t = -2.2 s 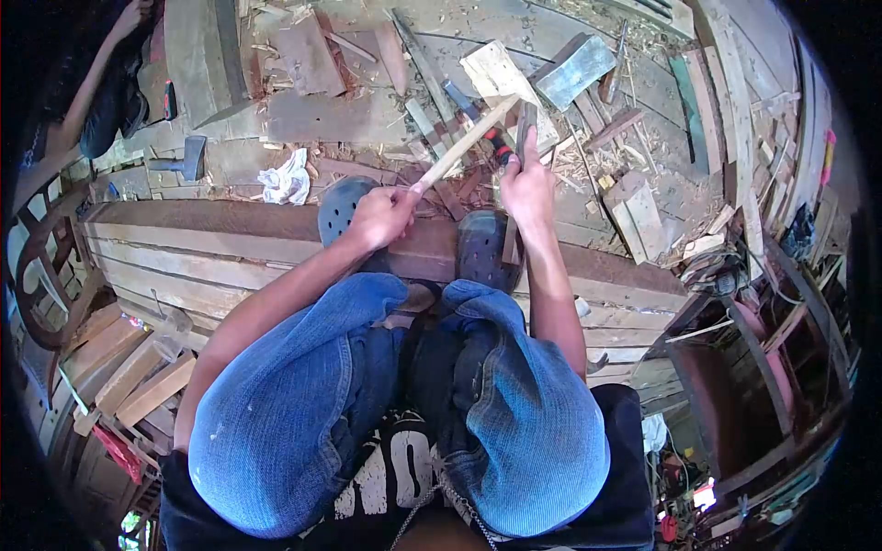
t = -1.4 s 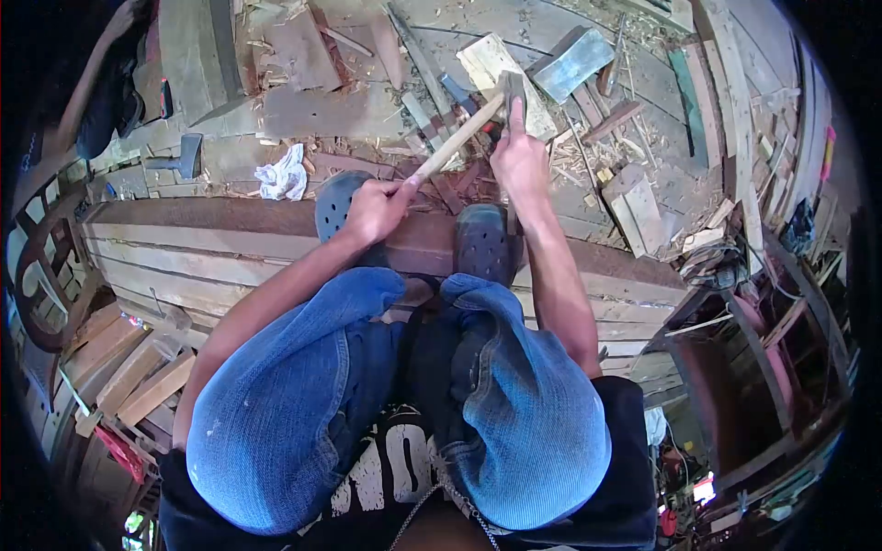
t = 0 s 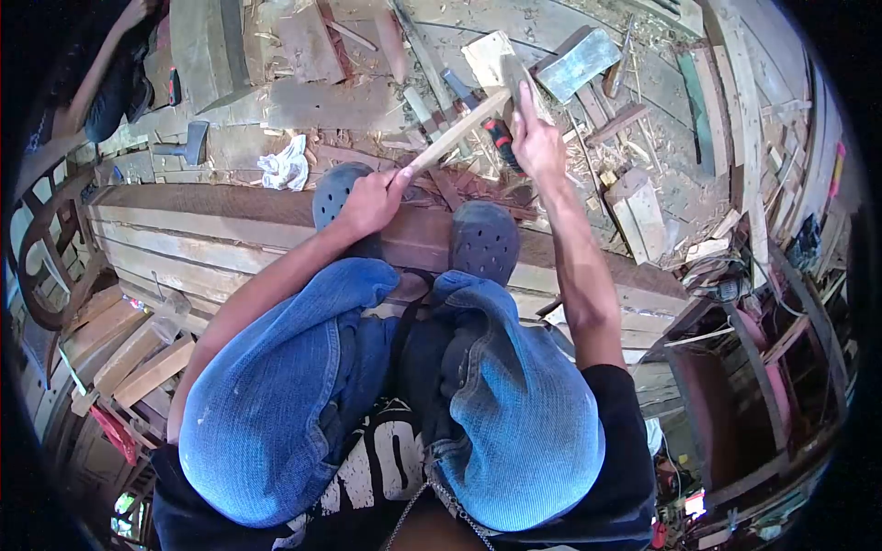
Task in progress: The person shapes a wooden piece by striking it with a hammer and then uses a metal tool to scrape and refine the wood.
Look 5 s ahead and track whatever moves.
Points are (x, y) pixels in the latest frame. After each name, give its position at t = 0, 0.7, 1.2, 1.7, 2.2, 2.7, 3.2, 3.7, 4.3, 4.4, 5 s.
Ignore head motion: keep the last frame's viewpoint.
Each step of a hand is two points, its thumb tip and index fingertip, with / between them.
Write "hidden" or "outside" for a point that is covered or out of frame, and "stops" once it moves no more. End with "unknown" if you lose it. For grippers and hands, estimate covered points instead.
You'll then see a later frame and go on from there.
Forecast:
long pale wooden stick with tapered tip: (444, 143) (443, 142) (434, 171) (454, 159) (474, 171) (481, 140) (488, 145) (494, 146) (486, 160) (481, 159) (434, 171)
flat dark metal blade: (520, 88) (526, 92) (511, 122) (519, 115) (579, 112) (561, 162) (715, 525) outside (561, 144) (532, 144) (477, 132)
left hand: (409, 172)/(400, 189) (413, 184)/(391, 197) (405, 215)/(404, 218) (439, 175)/(445, 176) (450, 178)/(458, 195) (458, 155)/(474, 167) (465, 159)/(482, 181) (468, 165)/(487, 186) (468, 165)/(470, 198) (465, 160)/(467, 195) (430, 163)/(422, 199)
right hand: (516, 117)/(525, 82) (522, 123)/(535, 89) (512, 169)/(522, 127) (515, 168)/(535, 123) (528, 133)/(529, 134) (544, 187)/(595, 135) outside outside (553, 187)/(595, 132) (526, 193)/(554, 142) (488, 174)/(489, 130)

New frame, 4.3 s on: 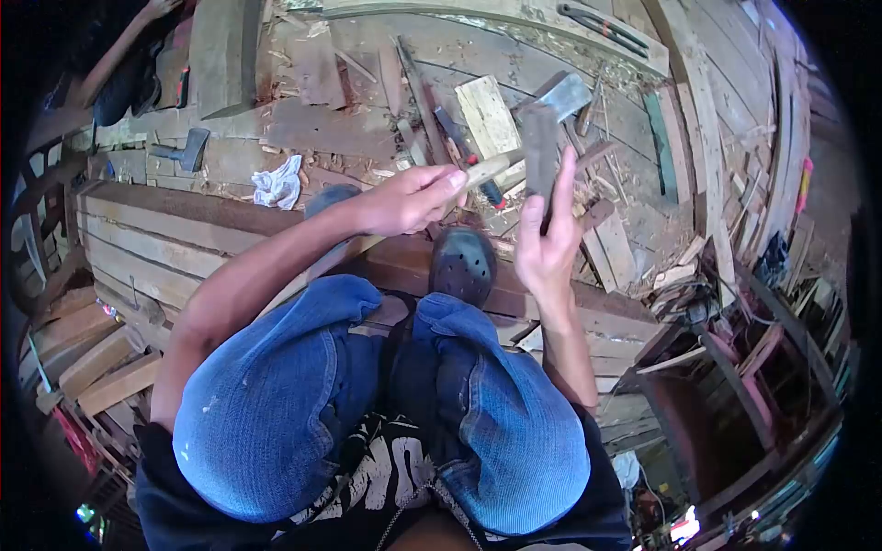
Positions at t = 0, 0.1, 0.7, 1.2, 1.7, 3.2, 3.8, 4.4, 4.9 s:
long pale wooden stick with tapered tip: (477, 174) (472, 174) (425, 190) (405, 183) stops
flat dark metal blade: (540, 158) (516, 159) (466, 156) (430, 160) (409, 168) (432, 155) (436, 153) (430, 155) (422, 160)
left hand: (462, 175)/(461, 207) (460, 173)/(457, 206) (422, 182)/(412, 216) (407, 181)/(391, 213) (410, 190)/(389, 214) (408, 212)/(402, 221) stops
right hand: (533, 193)/(568, 149) (510, 202)/(535, 156) (473, 195)/(477, 155) (443, 200)/(439, 158) (425, 207)/(417, 168) (439, 208)/(431, 165) (438, 202)/(435, 162) (439, 197)/(437, 158) (435, 207)/(423, 169)

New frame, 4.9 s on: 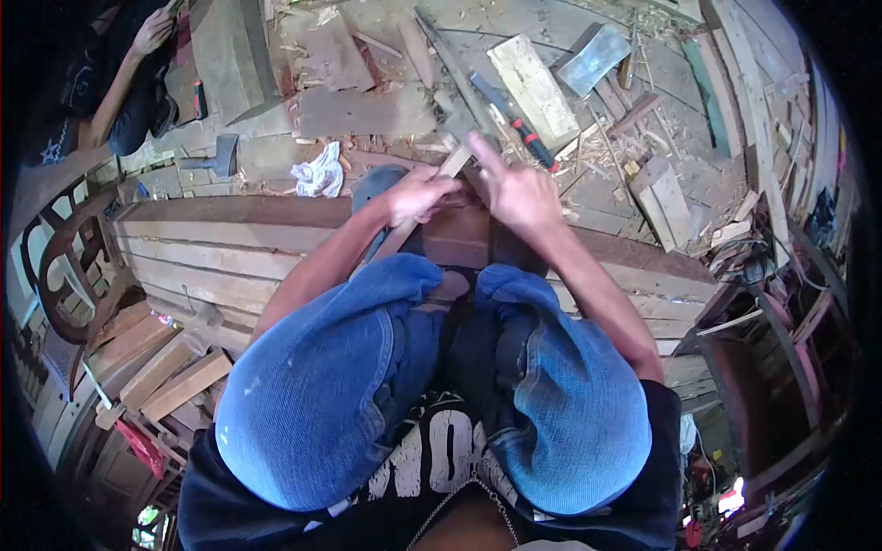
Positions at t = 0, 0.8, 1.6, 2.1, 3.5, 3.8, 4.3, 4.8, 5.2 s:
flat dark metal blade: (466, 132) (478, 131) (509, 127) (498, 124) (472, 141) (519, 124) (491, 134) (471, 138) (450, 154)
left hand: (461, 185)/(449, 196) (463, 182)/(457, 192) (453, 159)/(453, 194) (464, 173)/(455, 189) (460, 183)/(448, 165) (460, 186)/(451, 166) (444, 165)/(444, 185) (447, 178)/(451, 180) (452, 176)/(451, 179)
right hand: (487, 180)/(468, 142) (495, 171)/(487, 130) (510, 166)/(516, 123) (509, 164)/(510, 120) (495, 181)/(485, 141) (525, 159)/(529, 119) (501, 172)/(499, 129) (492, 179)/(477, 142) (478, 195)/(462, 160)

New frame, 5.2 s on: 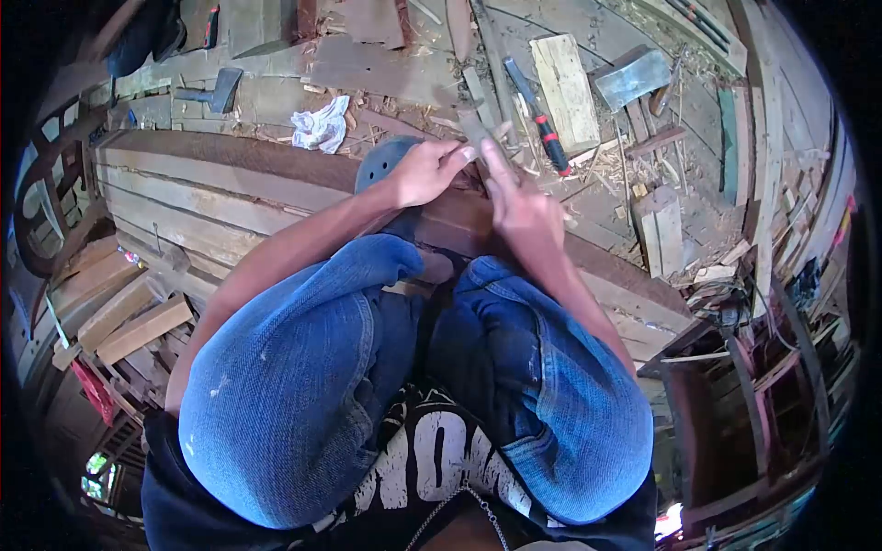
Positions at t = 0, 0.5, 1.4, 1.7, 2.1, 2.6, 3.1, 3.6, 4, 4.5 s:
flat dark metal blade: (477, 135) (496, 121) (501, 122) (488, 129) (486, 131) (492, 135) (509, 122) (484, 129) (477, 134) (493, 127)
right hand: (495, 183)/(489, 144) (507, 169)/(505, 126) (506, 171)/(509, 128) (502, 179)/(501, 134) (498, 179)/(497, 134) (503, 182)/(504, 136) (510, 172)/(511, 127) (499, 178)/(498, 134) (491, 179)/(488, 138) (502, 177)/(503, 134)

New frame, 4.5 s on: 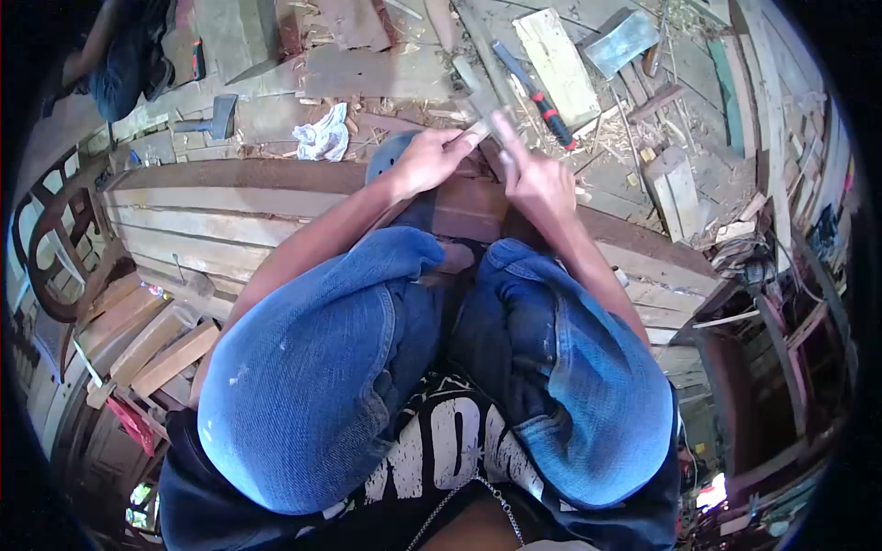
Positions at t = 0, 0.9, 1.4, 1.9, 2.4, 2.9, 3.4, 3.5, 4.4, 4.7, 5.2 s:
flat dark metal blade: (489, 110) (488, 102) (488, 105) (479, 113) (496, 99) (489, 105) (481, 115) (506, 101) (504, 100) (487, 114) (480, 114)
right hand: (507, 159)/(500, 115) (508, 151)/(501, 105) (511, 154)/(499, 109) (505, 159)/(491, 114) (513, 150)/(502, 104) (513, 148)/(504, 103) (505, 161)/(495, 116) (521, 147)/(515, 101) (519, 150)/(512, 104) (513, 157)/(505, 112) (505, 161)/(495, 115)

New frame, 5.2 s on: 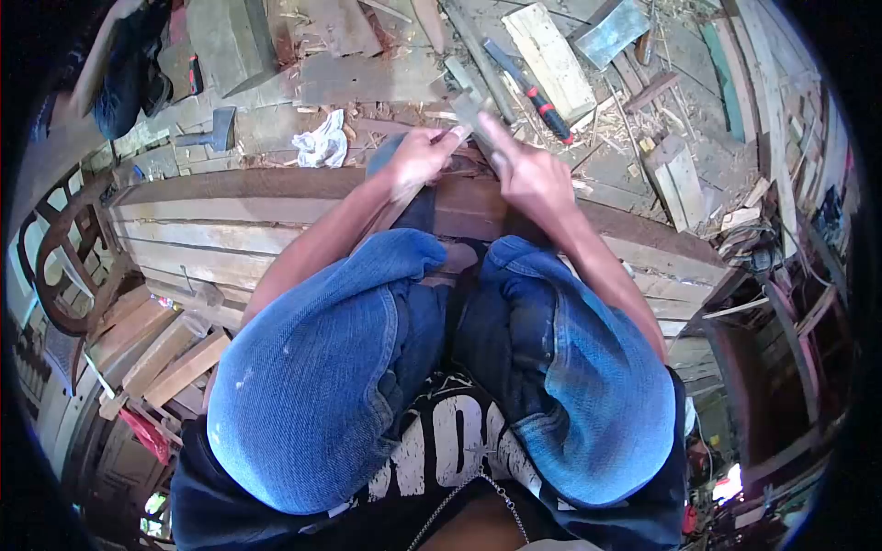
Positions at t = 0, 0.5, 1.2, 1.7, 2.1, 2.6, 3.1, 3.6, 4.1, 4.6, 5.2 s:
long pale wooden stick with tapered tip: (458, 135) (460, 132) (466, 123) (528, 135) (539, 147) (549, 160) (546, 187) (557, 183) (565, 158) (519, 85) (485, 123)
flat dark metal blade: (473, 113) (484, 99) (568, 74) (644, 95) (665, 114) (704, 134) (714, 161) (725, 171) (715, 156) (595, 54) (516, 90)
left hand: (463, 132)/(463, 148) (465, 133)/(468, 146) (462, 124)/(471, 146) (498, 141)/(516, 176) (505, 149)/(522, 184) (513, 158)/(530, 200) (512, 172)/(527, 239) (536, 215)/(539, 195) (535, 188)/(529, 203) (516, 112)/(501, 111) (509, 137)/(494, 145)
right hand: (500, 159)/(487, 113) (509, 150)/(497, 104) (558, 103)/(585, 61) (554, 129)/(549, 96) (579, 137)/(558, 107) (630, 127)/(600, 104) (587, 182)/(592, 135) (605, 172)/(612, 134) (612, 152)/(614, 127) (583, 141)/(602, 64) (543, 151)/(535, 90)

